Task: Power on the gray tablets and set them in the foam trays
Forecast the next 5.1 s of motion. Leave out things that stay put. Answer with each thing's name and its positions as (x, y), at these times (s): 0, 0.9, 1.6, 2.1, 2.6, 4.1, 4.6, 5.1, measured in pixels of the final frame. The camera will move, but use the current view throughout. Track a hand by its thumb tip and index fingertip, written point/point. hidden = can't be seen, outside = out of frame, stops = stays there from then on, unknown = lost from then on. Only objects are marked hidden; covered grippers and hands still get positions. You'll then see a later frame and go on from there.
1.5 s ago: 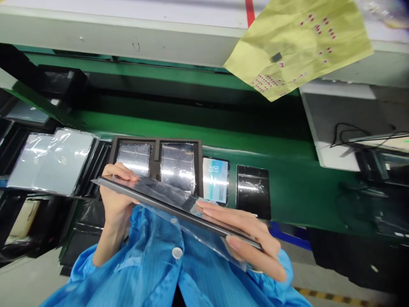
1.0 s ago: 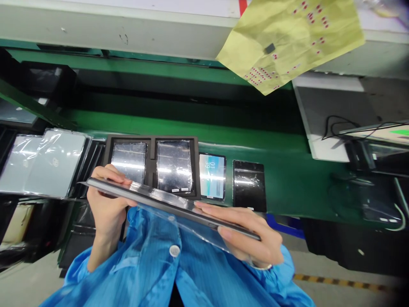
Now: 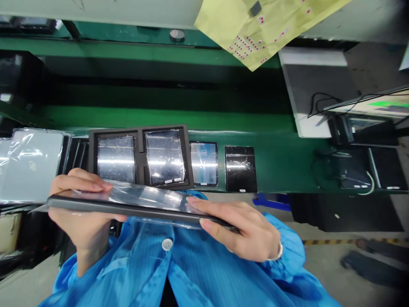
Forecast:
gray tablet in plastic sleeve: (142, 205) (167, 196) (184, 201) (179, 206) (185, 207) (170, 181) (181, 194) (184, 198)
left hand: (135, 209)/(97, 192) (155, 203)/(121, 181) (131, 205)/(145, 197) (130, 206)/(143, 201) (153, 211)/(153, 190) (139, 171)/(132, 153) (147, 177)/(141, 159) (153, 174)/(145, 153)
right hand: (203, 221)/(189, 204) (198, 198)/(190, 190) (232, 201)/(216, 193) (231, 211)/(225, 199) (236, 199)/(224, 202) (234, 181)/(241, 145) (249, 169)/(243, 122) (236, 163)/(230, 126)

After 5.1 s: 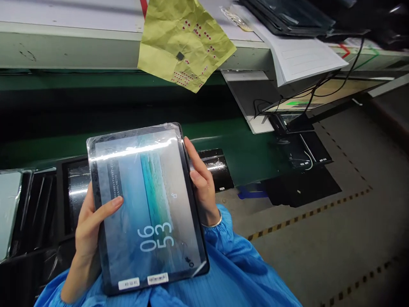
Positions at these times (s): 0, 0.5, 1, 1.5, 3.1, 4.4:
gray tablet in plastic sleeve: (148, 209) (186, 171) (186, 175) (182, 174) hidden hidden
gray tablet in plastic sleeve: (78, 192) (78, 192) (78, 192) (78, 192) (57, 209) (144, 190)
gray tablet in plastic sleeve: (139, 175) (139, 175) (139, 175) (139, 175) (171, 178) (189, 193)
left hand: (122, 194)/(115, 176) (129, 180)/(125, 163) (112, 191)/(91, 185) (114, 187)/(98, 181) (54, 203)/(46, 184) (112, 219)/(106, 197)
right hand: (188, 169)/(182, 140) (202, 165)/(204, 152) (194, 169)/(193, 164) (148, 176)/(148, 163) (186, 166)/(187, 156) (205, 185)/(204, 170)

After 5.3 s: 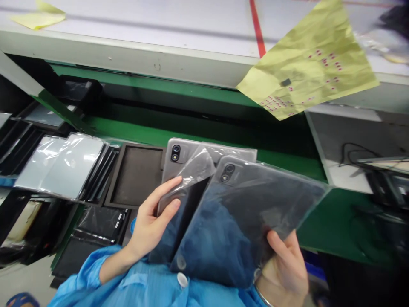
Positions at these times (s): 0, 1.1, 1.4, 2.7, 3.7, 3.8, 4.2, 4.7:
gray tablet in plastic sleeve: (192, 196) (202, 195) (202, 196) (217, 203) (215, 202) (216, 203) (217, 200) (203, 222)
gray tablet in plastic sleeve: (242, 222) (227, 217) (229, 219) (239, 224) (233, 222) (234, 223) (233, 217) (203, 236)
left hand: (178, 200)/(178, 180) (198, 219)/(178, 174) (196, 218)/(177, 174) (196, 215)/(212, 191) (211, 217)/(195, 176) (210, 217)/(192, 176) (213, 228)/(168, 163) (177, 227)/(176, 207)
right hand: (262, 224)/(272, 208) (246, 218)/(253, 196) (247, 217)/(251, 195) (251, 224)/(264, 204) (247, 227)/(269, 203) (248, 228)/(269, 203) (241, 223)/(264, 203) (227, 234)/(236, 217)

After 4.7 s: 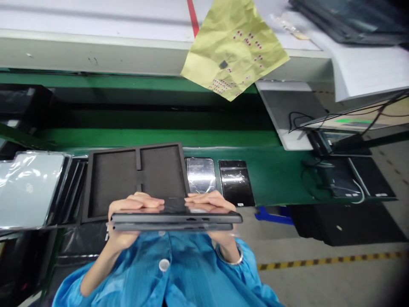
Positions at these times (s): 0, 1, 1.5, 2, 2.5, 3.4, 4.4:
gray tablet in plastic sleeve: (176, 213) (170, 220) (156, 187) (160, 179) (164, 189) (160, 215) (156, 223)
gray tablet in plastic sleeve: (174, 227) (168, 233) (163, 194) (162, 190) (164, 197) (155, 226) (157, 234)
left hand: (142, 227)/(140, 208) (134, 227)/(137, 213) (147, 200)/(133, 189) (116, 186)/(142, 180) (142, 222)/(147, 188) (85, 237)/(91, 185) (69, 244)/(112, 222)
right hand: (198, 218)/(203, 199) (201, 228)/(203, 210) (172, 195)/(177, 183) (173, 193)/(193, 177) (178, 198)/(191, 177) (209, 228)/(233, 237) (205, 233)/(206, 241)

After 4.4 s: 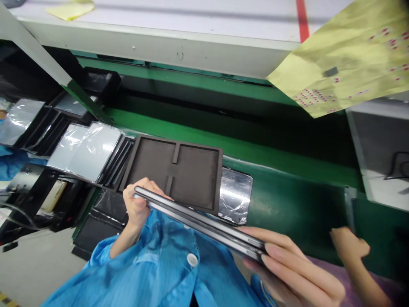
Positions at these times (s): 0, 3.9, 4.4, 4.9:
gray tablet in plastic sleeve: (198, 217) (203, 198) (187, 182) (184, 182)
gray tablet in plastic sleeve: (198, 228) (256, 217) (264, 205) (259, 204)
left hand: (135, 203)/(157, 199) (194, 187)/(189, 171) (181, 191)/(168, 169) (181, 189)/(170, 167)

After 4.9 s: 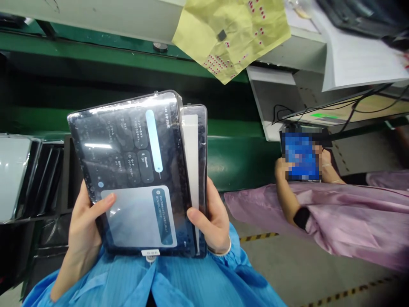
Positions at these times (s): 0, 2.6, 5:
gray tablet in plastic sleeve: hidden (168, 158) (225, 152)
gray tablet in plastic sleeve: (133, 179) (99, 172) (99, 172)
gray tablet in plastic sleeve: (194, 175) (138, 164) hidden
black two-slot foam tray: (72, 175) (125, 171) (210, 156)
left hand: (117, 191)/(104, 170) (68, 182)/(63, 180) (175, 167)/(175, 156)
right hand: (190, 209)/(192, 169) (174, 157)/(174, 161) (210, 157)/(211, 157)

